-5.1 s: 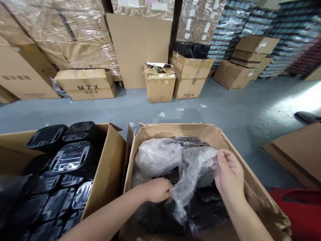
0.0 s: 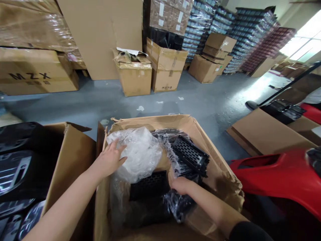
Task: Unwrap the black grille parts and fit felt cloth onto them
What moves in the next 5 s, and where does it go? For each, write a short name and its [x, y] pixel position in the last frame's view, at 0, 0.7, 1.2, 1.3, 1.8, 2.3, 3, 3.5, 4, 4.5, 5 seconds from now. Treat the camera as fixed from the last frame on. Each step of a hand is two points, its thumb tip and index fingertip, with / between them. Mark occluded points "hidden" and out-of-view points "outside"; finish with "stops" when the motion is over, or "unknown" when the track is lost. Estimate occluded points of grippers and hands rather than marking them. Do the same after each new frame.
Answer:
bundle of clear plastic bags: [138, 154] [123, 147] [123, 147] [123, 147] [123, 147] [123, 147] [140, 154] [136, 149] [139, 151] stops
black grille part: [181, 202] [150, 178] [155, 159] [158, 169] [140, 173] [141, 171] [182, 154] [189, 146] [192, 153] stops
clear plastic bag: [181, 204] [150, 180] [154, 160] [158, 171] [140, 175] [141, 171] [136, 150] [140, 150] hidden hidden hidden
black grille part: hidden [182, 202] [182, 202] [182, 202] [182, 202] [182, 202] [182, 202] [182, 202] [181, 205] [159, 198] [161, 201]
clear plastic bag: hidden [182, 202] [182, 202] [182, 202] [182, 202] [182, 202] [182, 202] [182, 202] [181, 207] [158, 194] [160, 196]
left hand: [125, 157]/[125, 146] [141, 158]/[140, 167] [130, 148]/[131, 142] [147, 164]/[148, 146] [138, 148]/[135, 149] [129, 140]/[126, 145] [121, 143]/[123, 146] [133, 158]/[135, 155] [147, 178]/[150, 176] [152, 197]/[151, 180] [152, 191]/[151, 195]
right hand: [178, 192]/[174, 193] [150, 167]/[150, 164] [168, 159]/[166, 158] [164, 162]/[164, 165] [150, 179]/[146, 169] [143, 181]/[145, 179] [193, 154]/[190, 156] [202, 149]/[206, 144] [171, 203]/[167, 195] [161, 189]/[160, 179] [160, 193]/[160, 185]

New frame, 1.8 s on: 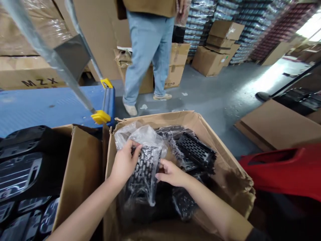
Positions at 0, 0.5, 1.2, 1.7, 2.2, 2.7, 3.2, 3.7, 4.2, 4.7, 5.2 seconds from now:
bundle of clear plastic bags: [138, 139] [138, 139] [142, 153] [139, 148] [143, 150] stops
black grille part: [144, 173] [146, 170] [186, 152] [193, 143] [196, 150] stops
clear plastic bag: [143, 175] [145, 171] [140, 150] [144, 149] hidden hidden hidden hidden hidden hidden hidden
black grille part: [184, 203] [184, 203] [184, 203] [184, 203] [188, 203] [164, 197] [167, 199] [167, 201] [161, 208] [163, 212] [162, 209]
clear plastic bag: [184, 203] [184, 203] [184, 203] [184, 203] [188, 204] [163, 193] [166, 194] [165, 199] [163, 205] [168, 211] [169, 207]
left hand: [141, 147]/[139, 148] [132, 140]/[130, 145] [125, 143]/[127, 145] [138, 156]/[140, 153] [152, 177]/[155, 175] [158, 196]/[157, 178] [158, 189]/[157, 193] [153, 176]/[153, 181] [140, 202]/[149, 185] [157, 193]/[157, 195] [163, 191]/[164, 193]
right hand: [155, 178]/[151, 167] [149, 180]/[150, 177] [198, 152]/[196, 153] [208, 145]/[212, 141] [178, 200]/[173, 192] [167, 187]/[166, 177] [167, 191]/[165, 182] unknown

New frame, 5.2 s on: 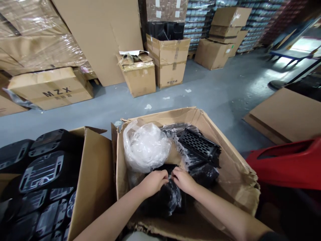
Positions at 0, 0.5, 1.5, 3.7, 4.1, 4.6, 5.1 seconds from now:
black grille part: [199, 145] [199, 145] [199, 145] [199, 145] [199, 145] [200, 151] [159, 174]
black grille part: hidden hidden hidden hidden hidden [200, 154] [160, 178]
black grille part: [166, 198] [168, 198] [152, 200] stops
clear plastic bag: [171, 195] [171, 192] [177, 183] [141, 152] hidden hidden hidden
left hand: [167, 183]/[167, 184] [164, 185]/[163, 189] [165, 160]/[159, 165] [130, 160]/[135, 158] [130, 160]/[135, 160] [130, 161]/[135, 161] [125, 152]/[130, 151]
right hand: [173, 177]/[172, 179] [171, 175]/[172, 179] [190, 171]/[196, 176] unknown

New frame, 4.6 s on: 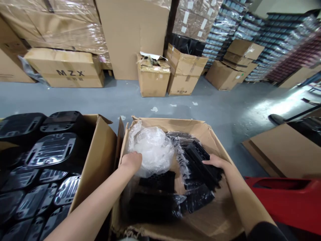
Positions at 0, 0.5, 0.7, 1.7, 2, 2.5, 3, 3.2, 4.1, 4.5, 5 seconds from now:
bundle of clear plastic bags: [151, 150] [154, 142] [154, 140] [153, 140] [153, 140] [153, 140] [156, 145] [161, 146] stops
black grille part: [203, 165] [160, 179] [152, 174] [160, 179] [160, 179] hidden hidden hidden hidden hidden hidden
black grille part: [202, 167] [159, 183] [150, 178] hidden hidden hidden hidden hidden hidden hidden hidden
black grille part: hidden [198, 166] [198, 166] [179, 149] [179, 158] [167, 177] [162, 175] [162, 175] hidden hidden hidden
clear plastic bag: hidden [198, 166] [198, 166] [177, 151] [174, 160] [151, 140] [150, 144] [155, 146] hidden hidden hidden
black grille part: hidden hidden hidden hidden hidden [204, 174] [204, 174] [203, 180] [197, 168] [198, 167] [199, 176]
clear plastic bag: hidden hidden hidden hidden hidden [204, 174] [204, 174] [203, 180] [198, 164] [202, 166] [206, 174]
left hand: [136, 158]/[138, 159] [133, 147]/[136, 148] [134, 148]/[137, 149] [164, 156]/[162, 159] [161, 163]/[153, 171] [136, 124]/[133, 124] [152, 135]/[151, 134] [153, 139]/[156, 137] [177, 199]/[168, 156] [175, 169]/[172, 163] [178, 163]/[179, 166]
right hand: [202, 163]/[201, 161] [163, 177]/[160, 169] [156, 170]/[158, 161] [185, 153]/[185, 151] [191, 153]/[188, 152] [174, 176]/[173, 179] [188, 171]/[186, 164] [193, 168]/[188, 164] [196, 162]/[196, 157] [198, 167]/[197, 165] [193, 178]/[188, 175]

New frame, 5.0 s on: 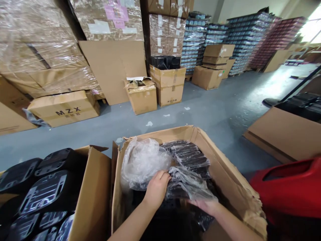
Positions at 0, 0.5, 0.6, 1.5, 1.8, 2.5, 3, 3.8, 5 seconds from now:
black grille part: [190, 186] [194, 177] [194, 174] [189, 184] [196, 191] [183, 205] [163, 206] stops
clear plastic bag: [191, 184] [193, 174] [193, 172] [187, 179] [191, 190] [183, 183] [192, 175] [186, 163] [224, 190]
black grille part: hidden hidden hidden hidden hidden hidden hidden [182, 169] [182, 176]
clear plastic bag: hidden hidden hidden hidden hidden hidden hidden [182, 172] [187, 176]
left hand: [170, 177]/[172, 179] [175, 170]/[178, 173] [177, 170]/[179, 174] [181, 179]/[178, 184] [185, 188]/[182, 192] [178, 175]/[174, 179] [176, 157]/[172, 162] [176, 156]/[175, 154] [174, 164]/[171, 175]
right hand: [193, 189]/[189, 187] [199, 177]/[194, 178] [199, 177]/[194, 177] [190, 191]/[192, 200] [189, 175]/[191, 183] [184, 180]/[187, 189] [205, 165]/[205, 171] [183, 160]/[179, 153] [224, 167]/[221, 167]

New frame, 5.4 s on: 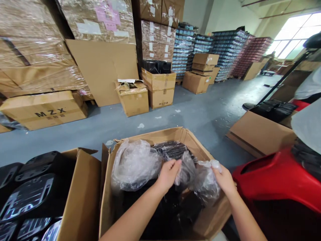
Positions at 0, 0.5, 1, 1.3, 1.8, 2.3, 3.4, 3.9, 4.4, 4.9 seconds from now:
clear plastic bag: [207, 181] [143, 184] [137, 172] hidden hidden hidden hidden hidden hidden hidden
black grille part: [188, 194] [199, 198] [199, 198] hidden hidden hidden hidden hidden hidden hidden
clear plastic bag: [187, 171] [143, 177] [137, 170] hidden hidden hidden hidden hidden hidden hidden
black grille part: hidden hidden [168, 178] [165, 183] [156, 188] [152, 173] [174, 209] hidden hidden hidden
clear plastic bag: hidden hidden hidden [165, 184] [154, 182] [151, 171] [133, 161] [133, 170] hidden hidden
left hand: [179, 161]/[177, 171] [144, 171]/[144, 171] [117, 180]/[122, 185] [121, 174]/[128, 172] [152, 186]/[152, 185] [141, 167]/[139, 175] [126, 158]/[125, 161] [131, 174]/[132, 177] [129, 162]/[131, 165] [130, 169]/[134, 168]
right hand: [213, 167]/[210, 165] [146, 157]/[143, 157] [131, 174]/[129, 171] [165, 168]/[161, 168] [156, 175]/[158, 180] [162, 170]/[160, 169] [179, 192]/[179, 195] [183, 171]/[177, 166] [182, 170]/[177, 167] [189, 159]/[189, 156]

